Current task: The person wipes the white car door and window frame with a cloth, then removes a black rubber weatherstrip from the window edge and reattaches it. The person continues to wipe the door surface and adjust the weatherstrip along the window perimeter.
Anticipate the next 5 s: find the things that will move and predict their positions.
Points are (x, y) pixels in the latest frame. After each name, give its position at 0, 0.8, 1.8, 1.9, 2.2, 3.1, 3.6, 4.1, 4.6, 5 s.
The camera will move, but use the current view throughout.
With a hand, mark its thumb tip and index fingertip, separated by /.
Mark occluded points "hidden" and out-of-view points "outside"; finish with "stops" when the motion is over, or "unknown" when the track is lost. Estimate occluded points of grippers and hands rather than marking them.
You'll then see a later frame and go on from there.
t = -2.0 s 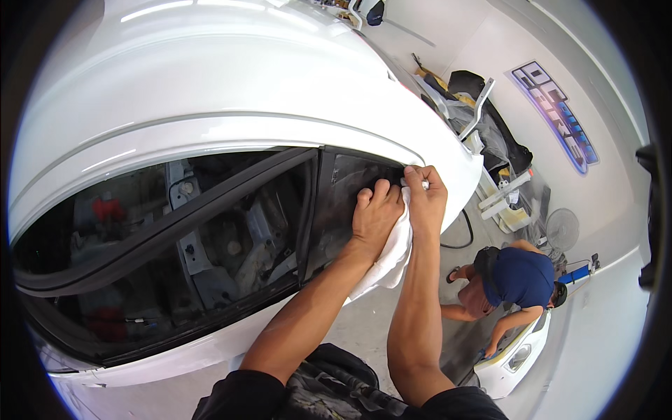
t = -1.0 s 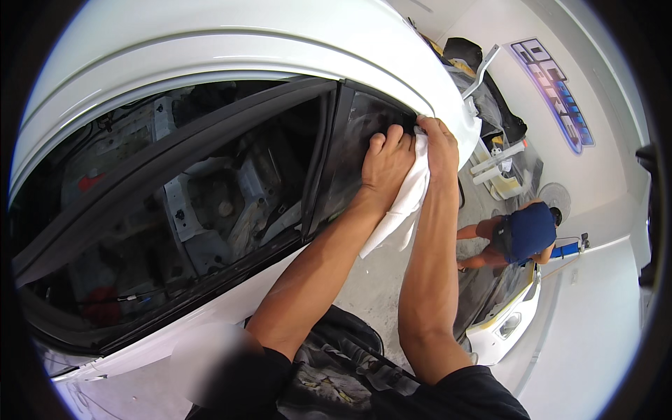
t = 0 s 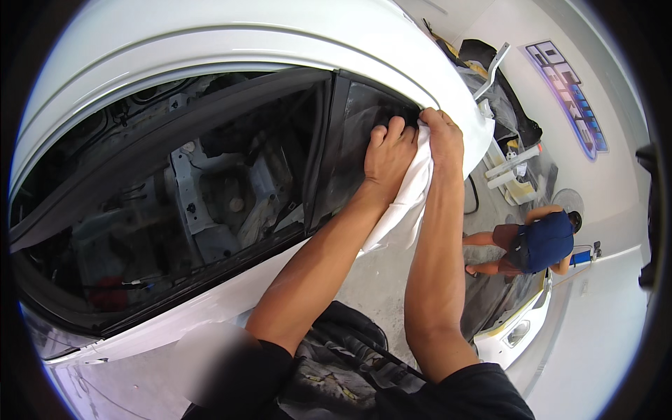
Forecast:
white cloth: (411, 191) (413, 191) (394, 198) (394, 198) (398, 198) (402, 192) (406, 190) (411, 191) stops

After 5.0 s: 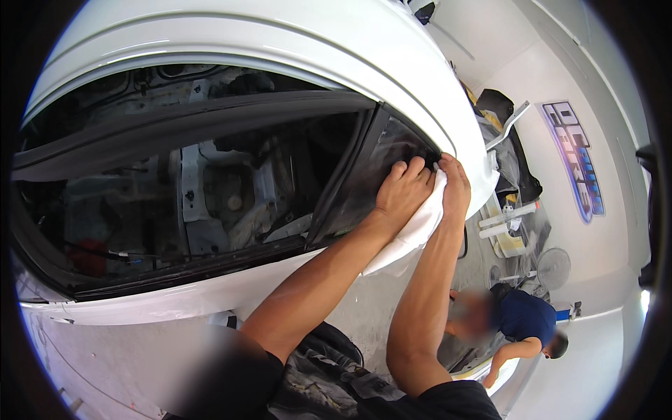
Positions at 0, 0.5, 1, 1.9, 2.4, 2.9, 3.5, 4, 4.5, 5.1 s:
white cloth: (417, 227) (413, 227) (417, 227) (400, 265) (435, 330) (424, 344) (408, 330) (413, 345) (415, 343) (388, 262)
left hand: (426, 186)/(423, 182) (425, 187)/(422, 184) (429, 187)/(425, 183) (420, 194)/(436, 167) (412, 214)/(434, 182) (373, 191)/(414, 176) (389, 194)/(429, 170) (401, 222)/(438, 199) (411, 179)/(434, 159) (380, 275)/(394, 253)
right hand: (443, 160)/(441, 155) (443, 156)/(437, 157) (445, 153)/(440, 156) (466, 220)/(457, 211) (488, 301)/(478, 296) (467, 317)/(458, 311) (437, 305)/(434, 293) (445, 325)/(441, 315) (445, 321)/(440, 309) (442, 213)/(440, 203)

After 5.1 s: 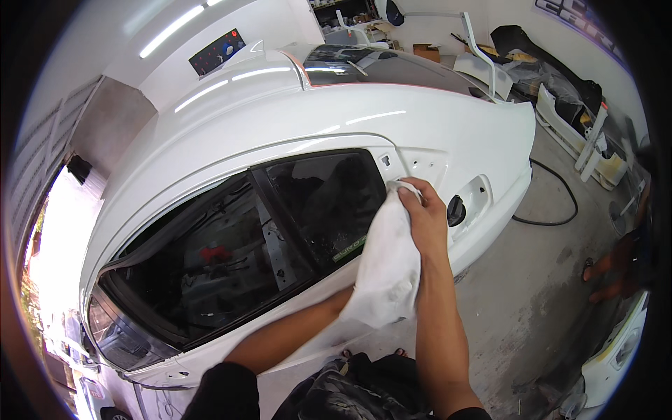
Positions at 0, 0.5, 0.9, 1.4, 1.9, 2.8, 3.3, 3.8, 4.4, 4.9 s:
white cloth: (386, 265) (374, 249) (372, 252) (377, 248) (372, 244) (325, 243) (429, 307) (435, 335) (437, 357) (424, 358)
left hand: (401, 280)/(410, 254) (386, 267)/(385, 248) (392, 285)/(388, 261) (398, 307)/(401, 294) (396, 298)/(396, 288) (376, 302)/(382, 290) (270, 161)/(252, 141) (263, 119)/(290, 101) (422, 94)/(437, 27) (337, 213)/(374, 169)
right hand: (401, 194)/(399, 185) (376, 163)/(379, 158) (379, 161)/(385, 155) (387, 160)/(391, 153) (379, 157)/(377, 148) (292, 182)/(277, 177) (549, 285)/(511, 277) (535, 304)/(508, 302) (520, 337)/(496, 332) (504, 344)/(478, 340)

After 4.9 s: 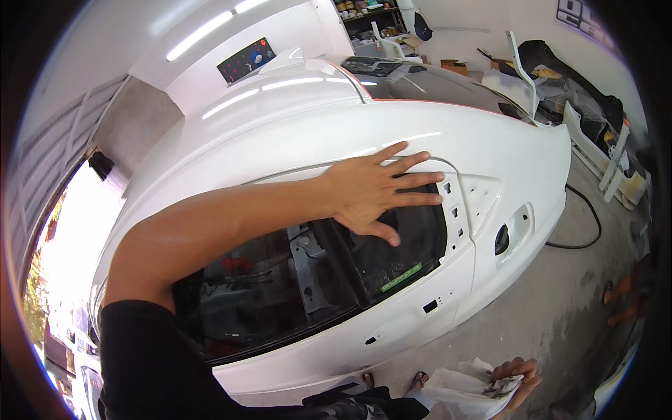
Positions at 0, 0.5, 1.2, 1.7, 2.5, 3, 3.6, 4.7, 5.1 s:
white cloth: (465, 391) (435, 404) (448, 398) (470, 400) (494, 393) (496, 392) (469, 395) (498, 402) (500, 404)
left hand: (395, 244)/(438, 198) (395, 261)/(375, 218) (350, 224)/(364, 180) (337, 217)/(353, 179) (370, 184)/(387, 106) (392, 181)/(418, 135) (535, 283)/(535, 260) (397, 206)/(415, 176) (482, 136)/(492, 92)
right hand: (543, 376)/(518, 372) (519, 390)/(488, 383) (520, 384)/(491, 377) (543, 386)/(517, 382) (575, 366)/(546, 368) (560, 374)/(534, 371) (547, 379)/(515, 378) (556, 393)/(529, 388) (556, 394)/(532, 390)

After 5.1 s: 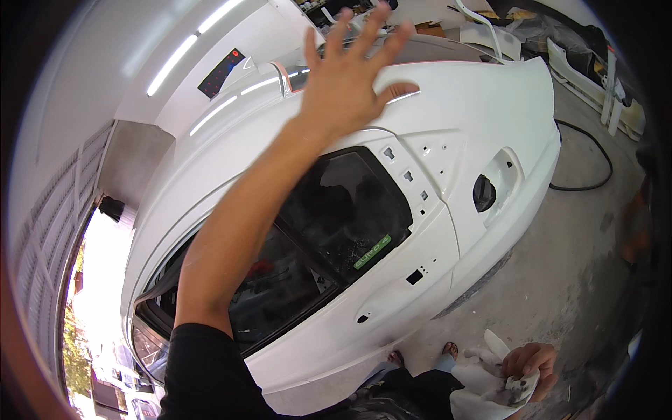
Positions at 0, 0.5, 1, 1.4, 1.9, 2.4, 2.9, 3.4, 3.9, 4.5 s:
white cloth: (490, 383) (500, 384) (497, 391) (505, 375) (530, 348) (321, 285) (355, 252) (434, 294) (400, 311) (395, 227)
left hand: (398, 90)/(391, 41) (336, 150)/(329, 94) (346, 48)/(309, 62) (451, 336)/(463, 288) (422, 343)/(425, 332) (269, 185)/(263, 177) (320, 150)/(315, 146) (436, 198)/(439, 196) (388, 265)/(386, 262) (374, 193)/(403, 190)
right hand: (557, 374)/(530, 367) (562, 377)/(540, 368) (563, 396)/(545, 380) (607, 343)/(595, 353) (620, 314)/(617, 303) (446, 287)/(395, 299) (457, 273)/(410, 281) (518, 312)/(483, 309) (410, 283)/(408, 277) (381, 159)/(387, 150)

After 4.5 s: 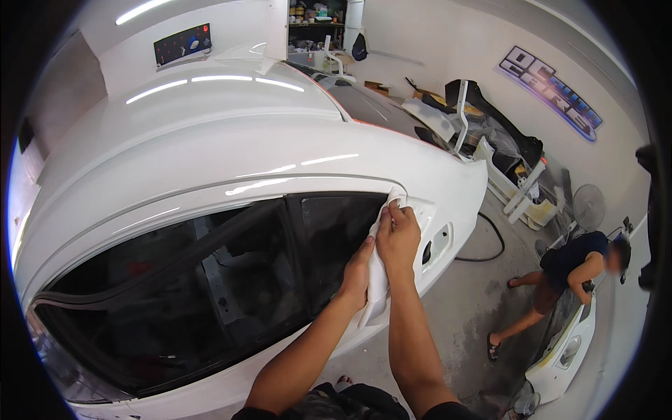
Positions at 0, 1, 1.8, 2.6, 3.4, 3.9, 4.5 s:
white cloth: (377, 268) (377, 245) (377, 259) (437, 335) (408, 366) (342, 271) (302, 274)
left hand: (369, 236)/(381, 238) (375, 253)/(381, 246) (371, 262)/(376, 256) (369, 226)/(383, 205) (311, 194)/(343, 119) (243, 268)/(221, 272) (99, 357)/(96, 344)
right hand: (386, 210)/(388, 203) (380, 207)/(378, 193) (379, 202)/(377, 189) (456, 305)/(456, 286) (418, 340)/(419, 318) (374, 214)/(381, 200) (312, 209)/(315, 195)

